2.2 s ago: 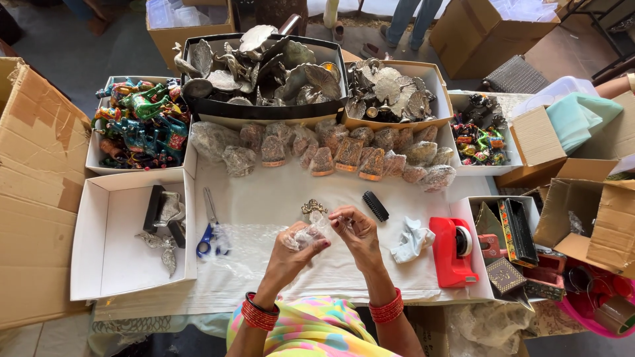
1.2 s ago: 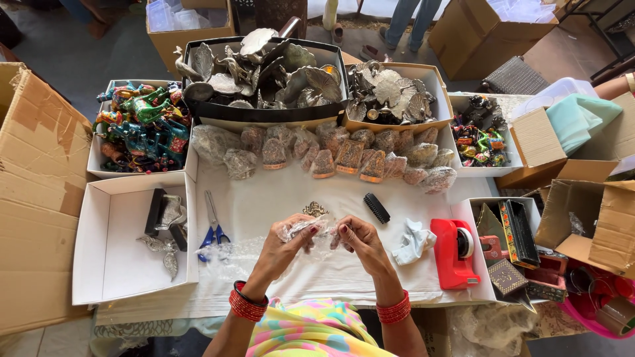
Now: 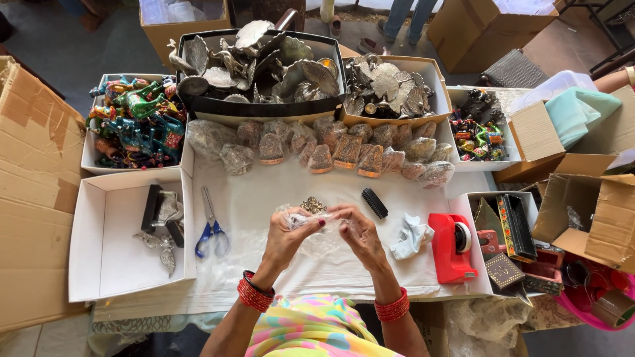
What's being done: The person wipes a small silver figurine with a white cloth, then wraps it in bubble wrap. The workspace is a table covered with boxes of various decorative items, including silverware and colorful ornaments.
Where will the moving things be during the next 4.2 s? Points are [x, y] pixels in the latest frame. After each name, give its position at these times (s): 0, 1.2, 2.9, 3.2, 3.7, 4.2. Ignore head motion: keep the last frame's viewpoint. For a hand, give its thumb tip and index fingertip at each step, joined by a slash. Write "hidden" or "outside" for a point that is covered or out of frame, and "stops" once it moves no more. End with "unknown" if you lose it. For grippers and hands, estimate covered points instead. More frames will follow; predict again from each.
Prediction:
small silver figurine: [313, 206] [313, 206] [313, 206] [313, 206] [338, 214] [367, 236]
clear bubble wrap sheet: [316, 233] [329, 219] [268, 189] [269, 206] [288, 200] [321, 209]
left hand: [320, 223]/[317, 224] [323, 200]/[322, 206] [300, 194]/[304, 182] [294, 212]/[293, 191] [309, 215]/[305, 204] [328, 228]/[332, 220]
right hand: [342, 223]/[332, 221] [381, 211]/[377, 213] [393, 354]/[395, 355] [353, 262]/[352, 253] [341, 235]/[333, 228] [371, 262]/[361, 247]

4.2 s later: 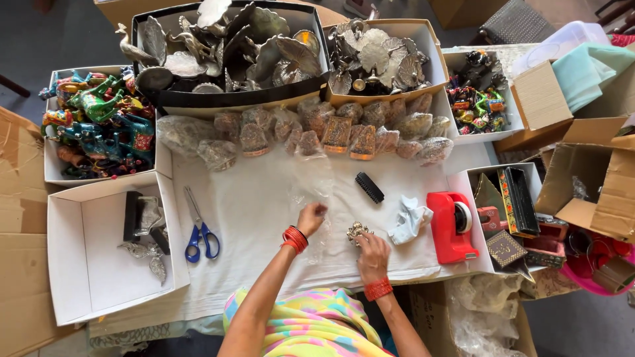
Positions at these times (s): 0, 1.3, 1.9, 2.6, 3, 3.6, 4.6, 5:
clear bubble wrap sheet: [314, 196] [308, 213] [310, 207] [308, 212] stops
left hand: [322, 215]/[326, 207] [284, 237]/[283, 220] [315, 246]/[312, 215] [308, 250]/[292, 221] [304, 252]/[288, 219] [298, 254]/[287, 223] [304, 235]/[291, 220] [301, 237]/[291, 219]
right hand: [366, 252]/[355, 238] [335, 240]/[317, 224] [323, 254]/[315, 226] [327, 245]/[327, 218] [327, 246]/[326, 217] [325, 243]/[326, 216] [326, 246]/[313, 229] [332, 248]/[313, 236]

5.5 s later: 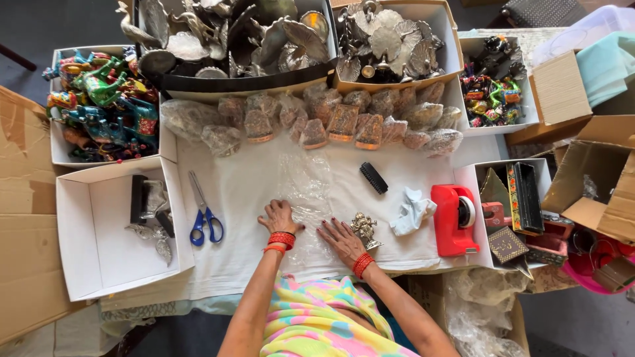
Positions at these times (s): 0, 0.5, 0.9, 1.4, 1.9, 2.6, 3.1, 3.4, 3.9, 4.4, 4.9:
small silver figurine: [364, 230] [364, 230] [364, 230] [370, 229] [339, 202] [314, 207] [305, 217] [304, 219] [302, 221] [298, 216] [294, 210]
clear bubble wrap sheet: [307, 203] [310, 202] [310, 197] [308, 196] [303, 198] [300, 197] [294, 203] [295, 207] [298, 203] [295, 199] [293, 193]
left hand: [303, 227]/[286, 206] [305, 226]/[291, 206] [315, 226]/[323, 211] [315, 227]/[327, 211] [316, 241]/[319, 231] [309, 253]/[315, 243] [316, 262]/[320, 252] [314, 257]/[314, 253] [281, 189]/[260, 183] [288, 176]/[286, 175] [289, 180]/[282, 174]
right hand: [336, 241]/[317, 227] [342, 244]/[319, 228] [361, 248]/[350, 234] [366, 242]/[382, 213] [333, 215]/[348, 193] [311, 217]/[321, 196] [307, 226]/[315, 206] [307, 229]/[314, 208] [306, 233]/[314, 206] [302, 228]/[313, 204] [302, 218]/[311, 199]

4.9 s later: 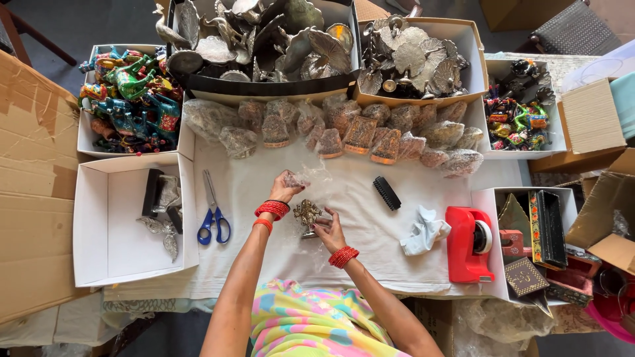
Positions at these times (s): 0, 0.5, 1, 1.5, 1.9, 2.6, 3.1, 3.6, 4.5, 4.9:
small silver figurine: [308, 217] [310, 215] [310, 215] [310, 211] [311, 216] [310, 215] [312, 205] stops
left hand: [305, 187]/[299, 180] [306, 180]/[307, 173] [302, 174]/[304, 169] [310, 180]/[308, 173] [308, 175]/[306, 174] [307, 181]/[308, 180] [312, 221]/[324, 215] [307, 235]/[320, 224] [312, 228]/[314, 216] [306, 222]/[310, 212]
right hand: [315, 225]/[325, 208] [319, 198]/[341, 172] [331, 180]/[334, 178] [316, 236]/[310, 222] [316, 237]/[310, 228] [316, 233]/[312, 226] [329, 227]/[329, 218] [329, 226]/[325, 217] [329, 237]/[320, 228] [329, 242]/[315, 230]

